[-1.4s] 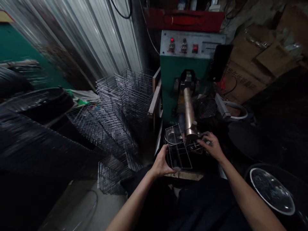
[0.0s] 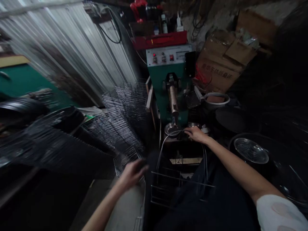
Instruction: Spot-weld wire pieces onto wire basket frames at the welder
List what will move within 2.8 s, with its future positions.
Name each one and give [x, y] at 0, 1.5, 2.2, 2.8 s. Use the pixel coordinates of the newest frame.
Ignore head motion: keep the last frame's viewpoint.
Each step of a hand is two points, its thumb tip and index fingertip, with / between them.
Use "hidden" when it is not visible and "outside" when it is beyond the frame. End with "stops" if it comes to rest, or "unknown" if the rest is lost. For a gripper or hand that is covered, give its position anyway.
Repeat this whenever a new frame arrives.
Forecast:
wire basket frame with arched handle: [182, 176] [188, 182] [189, 170] [191, 171]
left hand: [154, 168]/[153, 162] [172, 136]/[172, 138] [171, 128]/[171, 130] [170, 127]/[171, 130]

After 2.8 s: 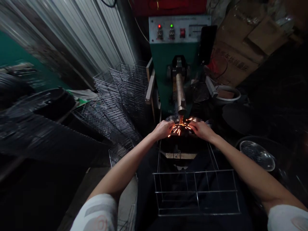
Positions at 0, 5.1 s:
left hand: [173, 125]/[173, 128] [167, 184]/[158, 158]

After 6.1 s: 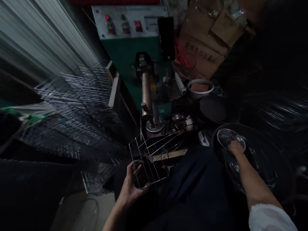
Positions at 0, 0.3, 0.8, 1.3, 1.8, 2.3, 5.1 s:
wire basket frame with arched handle: [152, 159] [149, 159] [146, 152] [140, 151] [140, 147] [137, 143] [140, 140]
left hand: [149, 182]/[139, 162] [146, 182]/[135, 161] [140, 178]/[133, 155] [133, 177]/[126, 153] [134, 171]/[129, 149] [132, 167]/[126, 145] [136, 166]/[130, 149]
right hand: [230, 145]/[231, 145] [231, 145]/[232, 145] [179, 135]/[175, 133] [162, 139]/[156, 139] [163, 136]/[154, 136] [159, 132]/[152, 132] unknown

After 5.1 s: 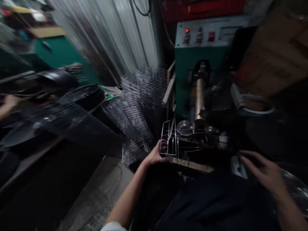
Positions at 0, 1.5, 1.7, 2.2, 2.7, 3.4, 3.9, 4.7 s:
wire basket frame with arched handle: [178, 139] [163, 137] [165, 135] [171, 128] [170, 124] [170, 120] [171, 117] [173, 113]
short wire piece: hidden [205, 120] [209, 121] [210, 114] [213, 108] [210, 104] [212, 100] [209, 95]
left hand: [169, 161]/[167, 143] [155, 163]/[150, 137] [156, 163]/[152, 134] [162, 149]/[157, 127] [161, 143]/[157, 122] [163, 140]/[157, 119] [163, 134]/[159, 114] [162, 125]/[161, 110]

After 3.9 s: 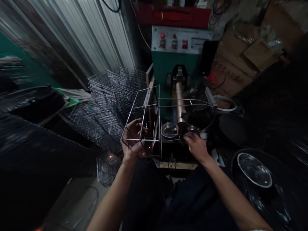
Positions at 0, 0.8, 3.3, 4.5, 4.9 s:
wire basket frame with arched handle: [153, 122] [154, 117] [174, 166] [173, 147] [172, 143]
long bent wire piece: hidden hidden outside [186, 147] [184, 143]
left hand: [145, 142]/[139, 120] [143, 132]/[141, 115] [174, 187]/[165, 161] [168, 171]/[164, 147] [170, 164]/[167, 142]
right hand: [190, 140]/[182, 138] [189, 135]/[183, 135] outside [196, 143]/[203, 148] [191, 138]/[197, 142]

